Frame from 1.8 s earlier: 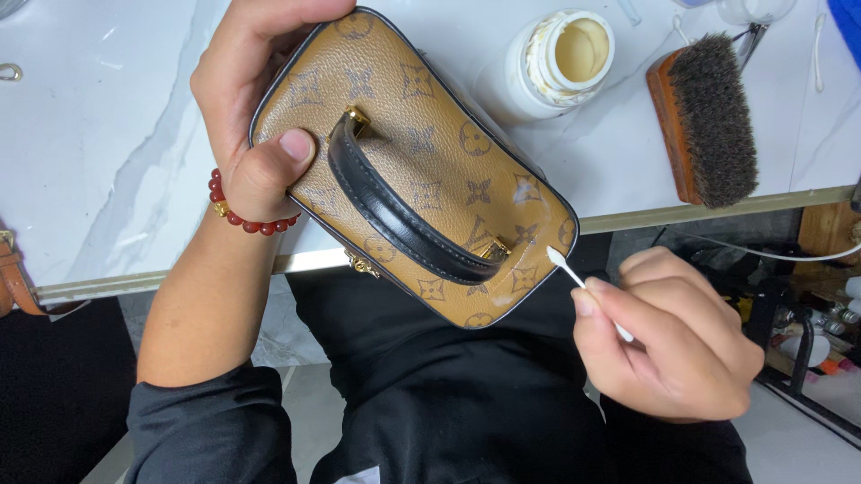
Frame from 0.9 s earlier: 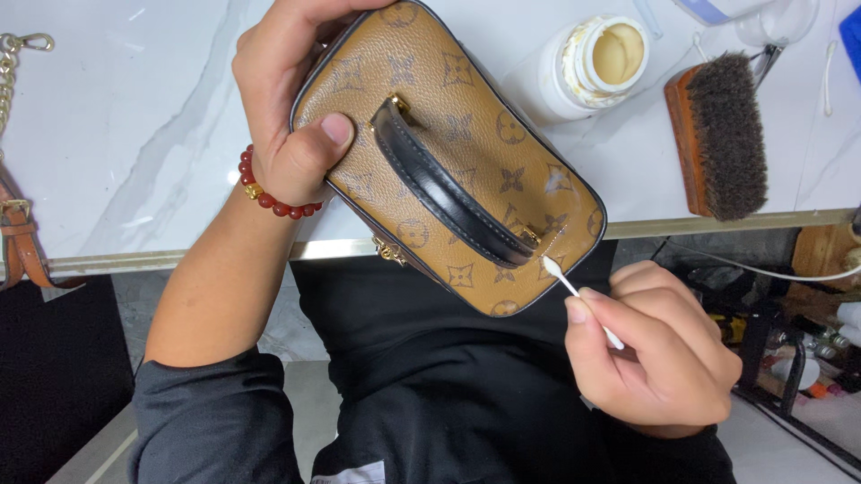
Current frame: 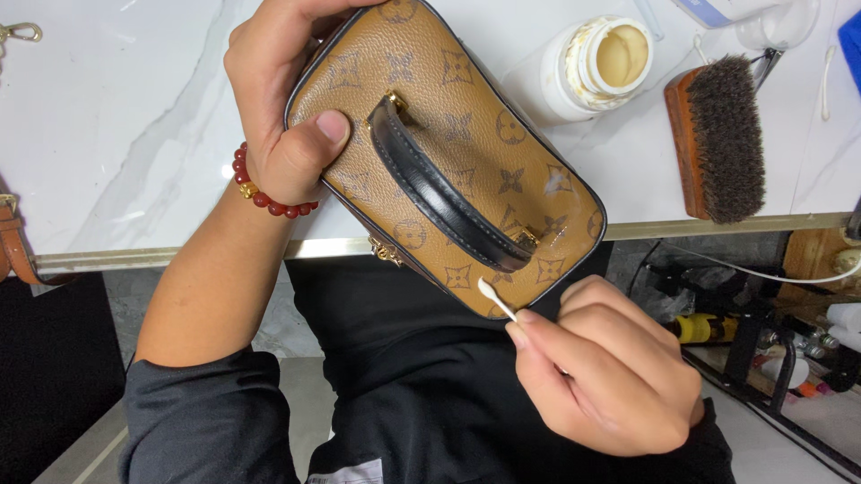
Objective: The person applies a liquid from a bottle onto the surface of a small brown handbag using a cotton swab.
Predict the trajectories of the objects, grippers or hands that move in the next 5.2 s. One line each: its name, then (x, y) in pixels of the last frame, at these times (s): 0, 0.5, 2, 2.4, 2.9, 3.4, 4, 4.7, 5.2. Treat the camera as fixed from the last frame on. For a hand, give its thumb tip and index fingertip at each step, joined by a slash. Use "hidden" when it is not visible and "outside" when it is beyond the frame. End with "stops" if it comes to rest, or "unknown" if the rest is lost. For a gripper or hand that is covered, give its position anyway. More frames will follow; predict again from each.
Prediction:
small brown monogram handbag: (445, 157) (450, 148) (445, 153) (445, 156) (409, 202) (375, 239) (379, 234) (384, 233) (387, 232)
white cotton swab: (519, 323) (545, 323) (533, 304) (561, 296) (559, 244) (494, 219) (493, 229) (497, 227) (483, 271)
left hand: (337, 120)/outside (338, 122)/outside (325, 125)/(341, 15) (335, 132)/(353, 8) (311, 127)/(401, 16) (308, 151)/(405, 71) (318, 136)/(397, 51) (328, 138)/(395, 81) (329, 136)/(397, 78)
right hand: (534, 303)/(549, 296) (550, 299)/(568, 297) (552, 299)/(561, 291) (548, 292)/(559, 278) (557, 239)/(566, 220) (506, 239)/(500, 230) (500, 231)/(489, 228) (502, 232)/(507, 228) (492, 254)/(490, 243)

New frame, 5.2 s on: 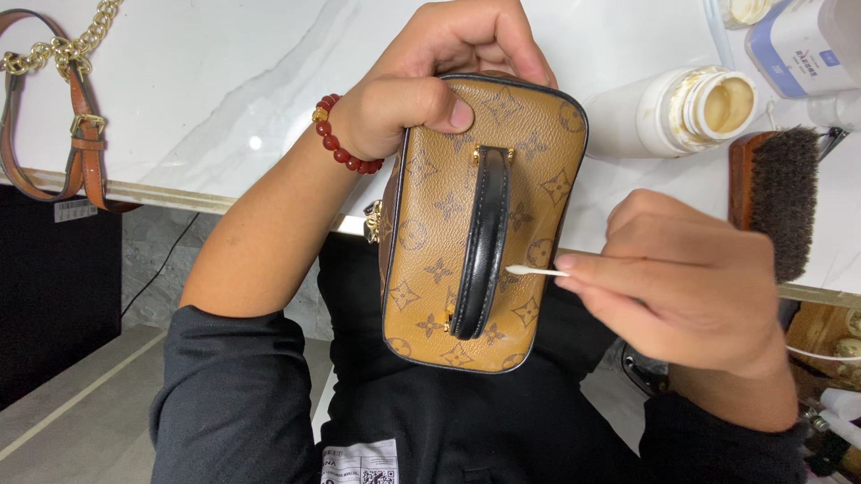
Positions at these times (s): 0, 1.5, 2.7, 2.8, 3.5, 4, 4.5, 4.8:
small brown monogram handbag: (480, 222) (491, 218) (499, 219) (499, 219) (490, 222) (482, 232) stops
white cotton swab: (566, 274) (543, 300) (556, 329) (542, 377) (581, 236) (598, 251) (588, 218) (584, 206)
left hand: (453, 123)/(528, 84) (508, 63)/(553, 93) (518, 63)/(562, 94) (517, 63)/(560, 94) (510, 68)/(551, 95) (508, 78)/(556, 102) stops
right hand: (577, 261)/(581, 250) (561, 343)/(552, 303) (581, 347)/(573, 319) (566, 378)/(562, 354) (597, 245)/(596, 229) (607, 241)/(615, 236) (604, 208)/(609, 215) (602, 197)/(599, 207)

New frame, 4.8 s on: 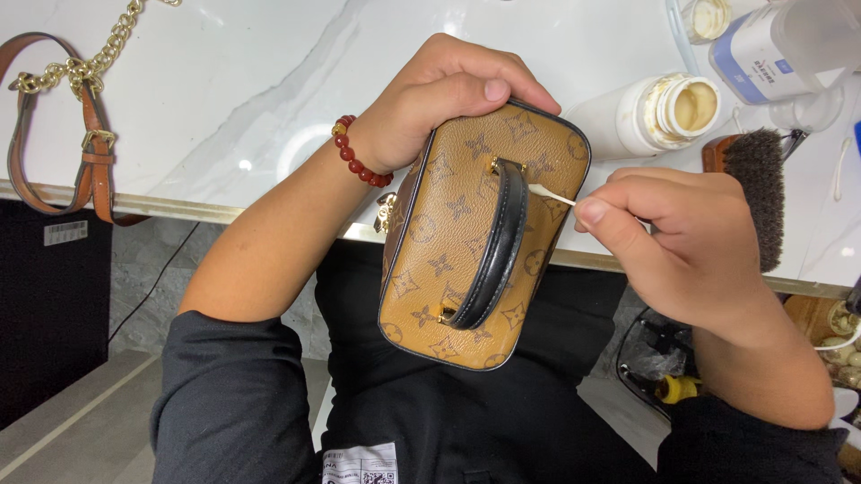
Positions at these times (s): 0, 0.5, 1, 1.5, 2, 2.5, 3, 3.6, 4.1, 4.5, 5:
small brown monogram handbag: (482, 234) (479, 228) (477, 231) (477, 230) (477, 229) (478, 231) (483, 225) (488, 224) (497, 218) (498, 215) (492, 221)
white cotton swab: (576, 204) (525, 251) (521, 255) (585, 224) (541, 284) (528, 341) (549, 339) (502, 367) (511, 379) (524, 373) (524, 366)
left hand: (508, 89)/(550, 110) (505, 85)/(547, 106) (503, 82)/(545, 102) (499, 84)/(542, 104) (494, 84)/(539, 106) (495, 87)/(533, 116) (500, 78)/(542, 110) (506, 84)/(544, 108) (499, 84)/(551, 104) (501, 85)/(554, 101) (496, 87)/(545, 103)
right hand: (592, 195)/(589, 206) (552, 247)/(570, 255) (541, 258)/(568, 262) (578, 244)/(573, 230) (551, 300)/(550, 289) (541, 333)/(544, 321) (549, 343)/(559, 327) (512, 362)/(523, 347) (512, 376)/(524, 359) (526, 364)/(545, 350) (516, 369)/(528, 350)

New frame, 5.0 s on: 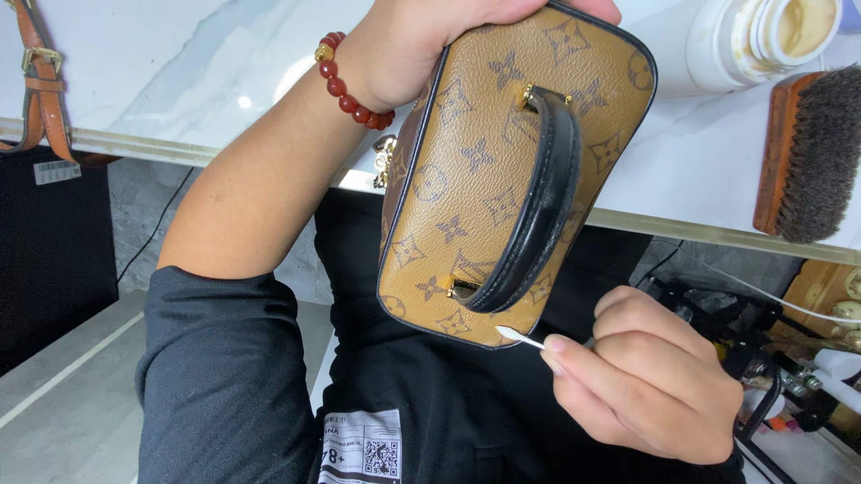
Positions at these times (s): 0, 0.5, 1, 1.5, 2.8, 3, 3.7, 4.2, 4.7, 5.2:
small brown monogram handbag: (511, 175) (507, 169) (506, 173) (492, 177) (485, 188) (483, 188) (492, 193) stops
white cotton swab: (542, 347) (556, 343) (547, 341) (558, 307) (583, 230) (628, 185) (619, 178) (588, 190) (593, 167) (523, 274)
left hand: outside/(589, 17) (500, 1)/(530, 28) (494, 36)/(518, 27) outside/(569, 30) outside/(550, 48) (502, 1)/(549, 50) (515, 6)/(562, 50) (519, 4)/(563, 49) (512, 1)/(561, 45) outside/(555, 31)
right hand: (533, 348)/(549, 331) (550, 347)/(572, 325) (544, 347)/(560, 325) (561, 303)/(579, 283) (594, 204)/(608, 196) (610, 188)/(623, 179) (627, 186)/(634, 167) (611, 214)/(610, 182) (615, 166)/(615, 155) (556, 264)/(551, 240)

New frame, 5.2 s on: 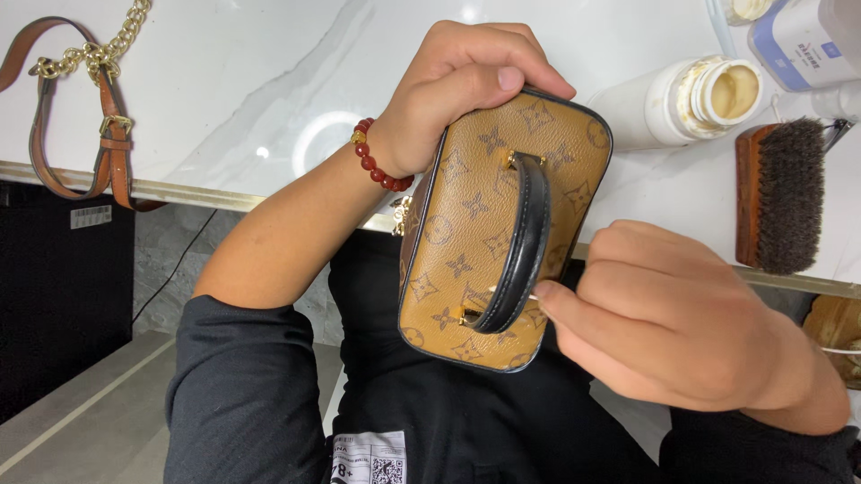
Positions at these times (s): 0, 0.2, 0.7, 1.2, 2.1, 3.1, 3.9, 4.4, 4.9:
small brown monogram handbag: (500, 229) (501, 222) (504, 196) (490, 192) (459, 208) (433, 259) (454, 213) (483, 229) (498, 242)
white cotton swab: (533, 296) (587, 226) (590, 327) (559, 367) (576, 356) (554, 343) (581, 269) (525, 239) (525, 219)
left hand: (512, 78)/(551, 101) (509, 70)/(556, 87) (483, 48)/(538, 54) (468, 44)/(466, 79) (367, 108)/(422, 78) (282, 291)/(264, 190) (467, 300)/(297, 282) (502, 323)/(315, 324) (549, 324)/(384, 373)
right hand: (561, 288)/(555, 265) (599, 233)/(595, 229) (579, 335)/(588, 321) (561, 353)/(576, 348) (573, 351)/(581, 346) (569, 327)/(578, 327) (585, 276)/(589, 269) (524, 241)/(545, 252) (534, 224)/(537, 211)

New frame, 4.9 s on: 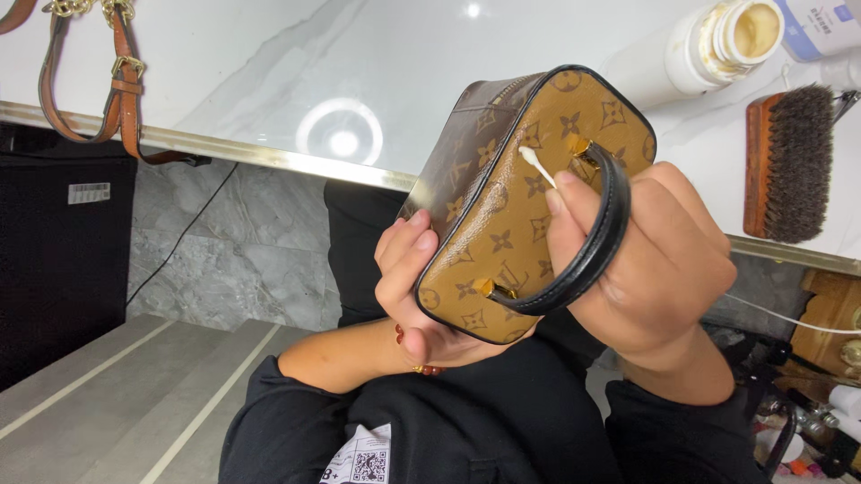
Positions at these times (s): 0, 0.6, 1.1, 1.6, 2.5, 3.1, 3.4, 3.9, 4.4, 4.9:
small brown monogram handbag: (525, 202) (523, 215) (555, 200) (571, 187) (575, 177) (583, 178) (592, 168) (578, 90) stops
white cotton swab: (552, 181) (570, 196) (594, 175) (566, 218) (634, 168) (635, 180) (678, 205) (805, 189) (686, 257) (767, 245)
left hand: (567, 294)/(407, 325) (548, 299)/(415, 340) (562, 302)/(414, 314) (559, 297)/(387, 309) (549, 280)/(402, 269) (551, 283)/(408, 276) (551, 276)/(402, 269) (601, 342)/(590, 372) (680, 274)/(700, 253) (619, 291)/(635, 261)
right hand: (559, 188)/(566, 172) (571, 228)/(572, 205) (609, 198)/(618, 192) (592, 220)/(614, 236) (639, 166)/(654, 159) (642, 187)/(652, 176) (666, 213)/(675, 207) (800, 194)/(810, 182) (694, 257)/(710, 254) (770, 254)/(766, 251)

